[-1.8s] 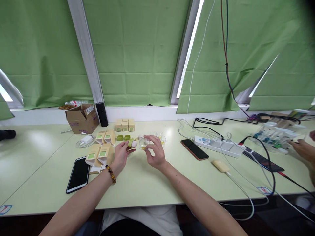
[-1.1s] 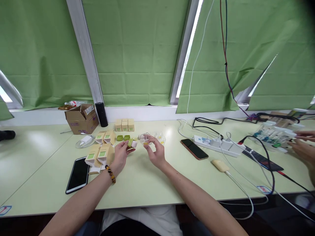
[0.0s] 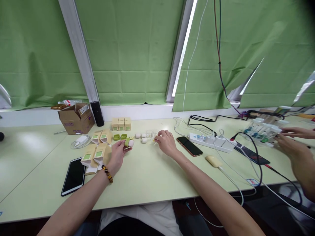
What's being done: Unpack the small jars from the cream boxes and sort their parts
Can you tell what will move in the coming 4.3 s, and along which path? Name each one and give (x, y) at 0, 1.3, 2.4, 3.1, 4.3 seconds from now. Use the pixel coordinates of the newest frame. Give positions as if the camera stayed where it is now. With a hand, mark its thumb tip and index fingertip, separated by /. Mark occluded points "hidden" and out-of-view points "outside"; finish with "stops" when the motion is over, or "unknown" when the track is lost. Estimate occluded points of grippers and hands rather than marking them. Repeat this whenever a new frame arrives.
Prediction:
green jar shell: (127, 142) (125, 142) (133, 141) (133, 141) (136, 141)
left hand: (126, 139)/(127, 141) (127, 141)/(127, 140) (129, 140)/(131, 137) (133, 144)/(129, 138) (131, 147)/(135, 143)
right hand: (156, 139)/(155, 140) (142, 137)/(142, 130) (137, 145)/(133, 135) (134, 145)/(135, 139) (139, 145)/(138, 136)

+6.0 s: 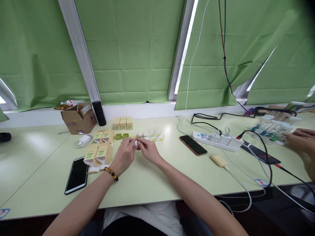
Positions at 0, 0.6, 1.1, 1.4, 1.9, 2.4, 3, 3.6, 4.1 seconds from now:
green jar shell: hidden (140, 138) (136, 144) (136, 145) (135, 146) (135, 145) (130, 157) (129, 160) (130, 160)
white inner jar: (136, 144) (126, 136) (126, 135) (126, 135) (130, 136) (130, 138) (134, 135) (140, 139) (140, 139)
left hand: (135, 146)/(138, 140) (126, 136)/(126, 131) (126, 137)/(127, 133) (124, 135)/(126, 134) (128, 138)/(128, 132) (133, 142)/(129, 134) (138, 138)/(135, 134) (143, 140)/(140, 137) (144, 142)/(140, 138)
right hand: (138, 144)/(134, 139) (141, 142)/(141, 136) (137, 147)/(137, 140) (137, 148)/(136, 141) (136, 150)/(134, 142) (136, 150)/(135, 142) (133, 162)/(129, 154) (133, 165)/(129, 158) (133, 164)/(129, 157)

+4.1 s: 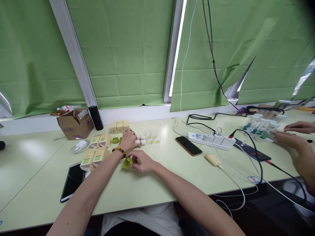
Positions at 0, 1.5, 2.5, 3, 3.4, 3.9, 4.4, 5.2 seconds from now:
green jar shell: (127, 163) (135, 143) (134, 144) stops
left hand: (141, 144)/(137, 141) (135, 150)/(133, 139) (131, 146)/(131, 141) (130, 145)/(130, 143) (129, 146)/(131, 145) (130, 148)/(132, 149) (131, 149)/(130, 138) (131, 150)/(132, 138)
right hand: (130, 168)/(126, 160) (138, 143)/(136, 141) (133, 150)/(136, 142) (134, 149)/(135, 140) (134, 150)/(133, 140) (134, 150)/(132, 141) (134, 150)/(133, 138) (138, 150)/(133, 141)

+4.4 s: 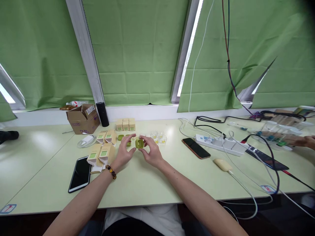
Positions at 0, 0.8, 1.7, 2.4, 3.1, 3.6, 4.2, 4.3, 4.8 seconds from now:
green jar shell: (140, 143) (140, 144) (140, 146) (139, 145) (139, 144) (138, 144) (133, 138) (132, 136) (127, 136)
left hand: (136, 147)/(136, 135) (137, 148)/(138, 136) (140, 149)/(142, 141) (139, 148)/(141, 141) (139, 147)/(140, 140) (138, 147)/(139, 139) (134, 140)/(132, 135) (130, 137)/(131, 136) (123, 134)/(130, 138)
right hand: (140, 148)/(140, 136) (144, 148)/(139, 139) (144, 144)/(140, 146) (143, 145)/(140, 146) (143, 145)/(140, 147) (143, 146)/(140, 147) (144, 146)/(141, 147) (144, 146)/(142, 147) (147, 143)/(144, 144)

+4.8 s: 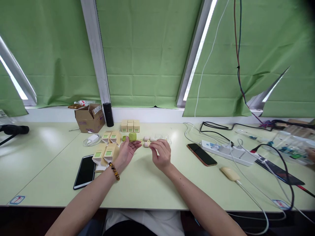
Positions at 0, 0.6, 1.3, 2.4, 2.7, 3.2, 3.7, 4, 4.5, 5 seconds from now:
green jar shell: (132, 137) (125, 135) (126, 135) (124, 141) (125, 143) stops
small yellow ring insert: (150, 145) (138, 143) stops
left hand: (129, 135)/(135, 139) (122, 134)/(128, 136) (124, 134)/(128, 136) (122, 141)/(122, 147) (124, 142)/(123, 147) (121, 143)/(123, 147) (120, 143)/(121, 145) (118, 136)/(121, 137) (130, 123)/(132, 120) (135, 131)/(137, 124)
right hand: (152, 146)/(149, 147) (141, 141)/(139, 143) (143, 146)/(141, 147) (139, 157)/(139, 160) stops

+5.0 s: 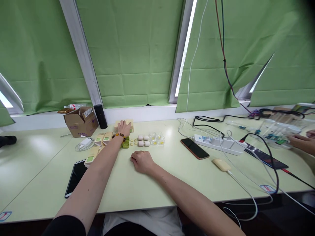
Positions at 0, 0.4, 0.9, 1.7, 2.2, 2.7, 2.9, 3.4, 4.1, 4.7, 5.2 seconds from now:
cream box with green label: (130, 128) (131, 130) (131, 130) (136, 147) (137, 152) (137, 153) (138, 153) (138, 152) (138, 151) (143, 145) (134, 148)
left hand: (130, 131)/(131, 125) (131, 131)/(132, 128) (134, 129)/(132, 128) (134, 140)/(136, 139) (132, 145)/(133, 144) (134, 148)/(134, 145) (135, 150)/(135, 146) (132, 155)/(133, 144) (129, 153)/(130, 144) (130, 153)/(130, 142) (137, 154)/(133, 142)
right hand: (133, 159)/(134, 161) (133, 159)/(134, 161) (133, 159)/(134, 161) (150, 140)/(146, 135) (139, 158)/(137, 142) (139, 162)/(136, 146) (136, 163)/(136, 147) (143, 158)/(141, 141) (140, 157)/(140, 143) (146, 148)/(146, 138) (138, 151)/(140, 144)

